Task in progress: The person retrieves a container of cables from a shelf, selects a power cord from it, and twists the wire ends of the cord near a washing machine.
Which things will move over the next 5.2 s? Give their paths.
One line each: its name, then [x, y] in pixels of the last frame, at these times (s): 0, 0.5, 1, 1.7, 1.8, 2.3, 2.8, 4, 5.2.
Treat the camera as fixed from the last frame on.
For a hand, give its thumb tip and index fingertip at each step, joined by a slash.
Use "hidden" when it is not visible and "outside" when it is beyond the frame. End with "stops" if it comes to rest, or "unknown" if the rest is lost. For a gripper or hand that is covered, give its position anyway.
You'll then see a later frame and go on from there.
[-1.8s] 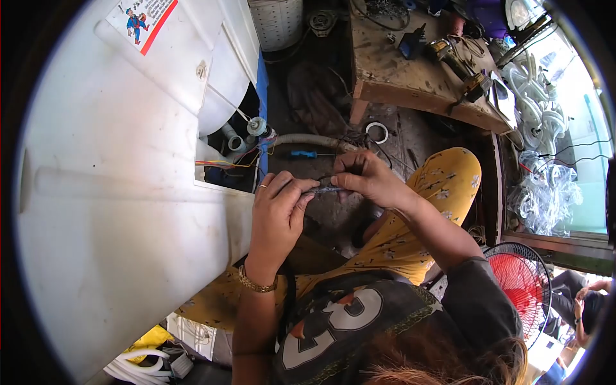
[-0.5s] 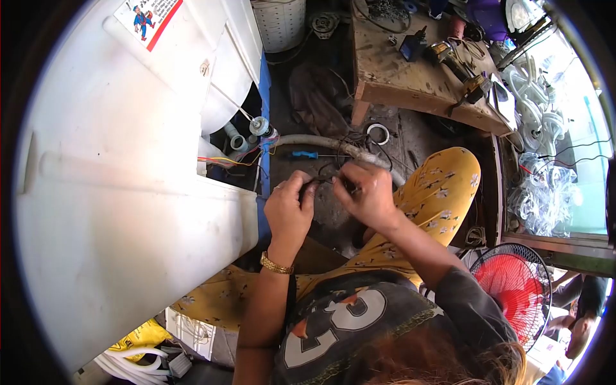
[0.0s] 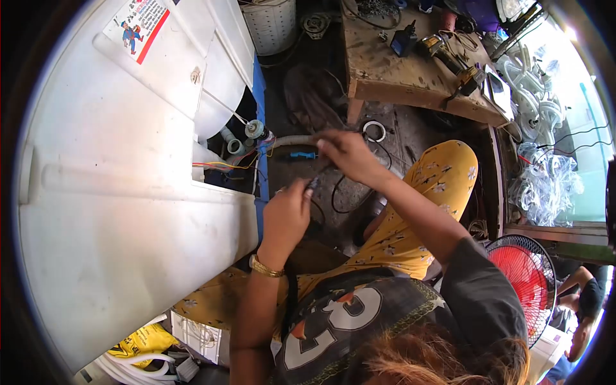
black power cord: [321, 175] [309, 179] [301, 173] [309, 175] [312, 179] [313, 175] [309, 179] [310, 181] [333, 188]
left hand: [312, 192]/[310, 186] [304, 189]/[300, 179] [297, 186]/[293, 175] [302, 185]/[301, 173] [300, 185]/[297, 172] [307, 188]/[303, 180] [301, 186]/[302, 189] [303, 192]/[310, 197] [309, 157]/[314, 169]
right hand: [318, 154]/[319, 154] [320, 182]/[322, 176] [299, 151]/[302, 148] [317, 186]/[323, 182] [322, 188]/[329, 184] [307, 148]/[313, 143] [316, 184]/[322, 179] [317, 183]/[320, 179] [335, 211]/[335, 207]

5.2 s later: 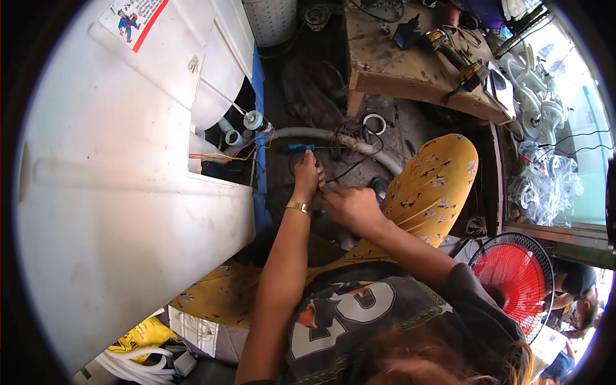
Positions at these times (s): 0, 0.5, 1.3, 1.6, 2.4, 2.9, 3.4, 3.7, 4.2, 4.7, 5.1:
black power cord: [332, 181] [334, 183] [314, 178] [314, 177] [347, 178] [306, 167] [314, 169] [308, 178] [320, 183] [318, 146] [330, 138]
left hand: [308, 149]/[313, 162] [303, 147]/[312, 156] [315, 178]/[316, 140] [311, 186]/[315, 146] [330, 193]/[320, 157] [283, 193]/[281, 185] [275, 180]/[291, 186] [271, 183]/[277, 182] [293, 209]/[286, 204] [290, 206]/[295, 195] [291, 212]/[299, 199]
right hand: [334, 204]/[334, 201] [377, 229]/[374, 223] [471, 124]/[470, 117] [469, 119]/[465, 113] [429, 124]/[426, 108] [338, 152]/[337, 155] [344, 147]/[342, 177] [341, 175]/[334, 181] [344, 164]/[349, 152] [368, 106]/[362, 114] [389, 79]/[386, 90]

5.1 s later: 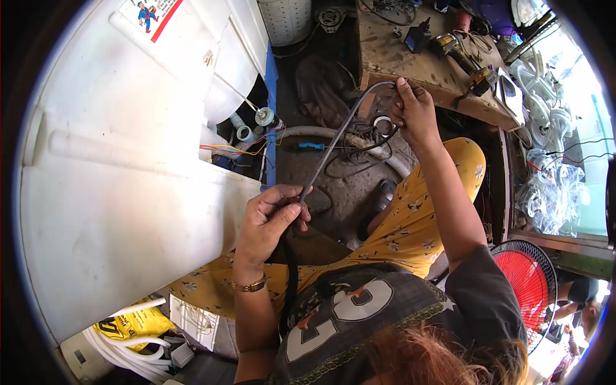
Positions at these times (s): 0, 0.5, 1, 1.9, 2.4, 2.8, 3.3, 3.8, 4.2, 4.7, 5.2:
black power cord: [339, 134] [325, 125] [325, 169] [337, 171] [329, 162] [330, 161] [345, 173] [343, 182] [348, 190] [335, 179] [337, 192]
left hand: [298, 204]/[306, 191] [276, 185]/[278, 167] [274, 193]/[304, 185] [297, 186]/[298, 178] [271, 179]/[271, 173] [289, 179]/[279, 146] [336, 178]/[329, 175] [333, 184]/[330, 181] [340, 192]/[335, 185] [327, 185]/[331, 181] [313, 182]/[319, 176]
right hand: [398, 79]/[396, 90] [385, 92]/[387, 90] [353, 149]/[352, 145] [371, 161]/[356, 165] [394, 167]/[380, 169] [380, 169]/[366, 163] [368, 175]/[356, 165] [367, 177]/[354, 169] [362, 193]/[351, 187] [356, 176]/[346, 166] [358, 178]/[356, 167]

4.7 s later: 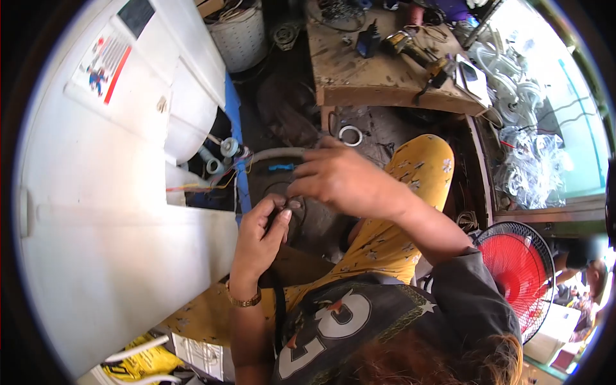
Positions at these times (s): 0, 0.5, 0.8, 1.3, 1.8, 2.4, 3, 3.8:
black power cord: [294, 204] [304, 213] [299, 214] [287, 212] [288, 217] [296, 191] [294, 196] [268, 180]
left hand: [287, 211]/[291, 206] [279, 208]/[284, 201] [282, 214]/[286, 209] [276, 208]/[284, 208] [282, 206]/[289, 206] [280, 206]/[280, 206] [269, 207]/[265, 212] [264, 185]/[257, 173]
right hand: [311, 200]/[298, 192] [314, 201]/[309, 191] [340, 192]/[336, 183] [283, 69]/[285, 66] [266, 75]/[268, 71] outside/[300, 0] outside [277, 152]/[278, 146]

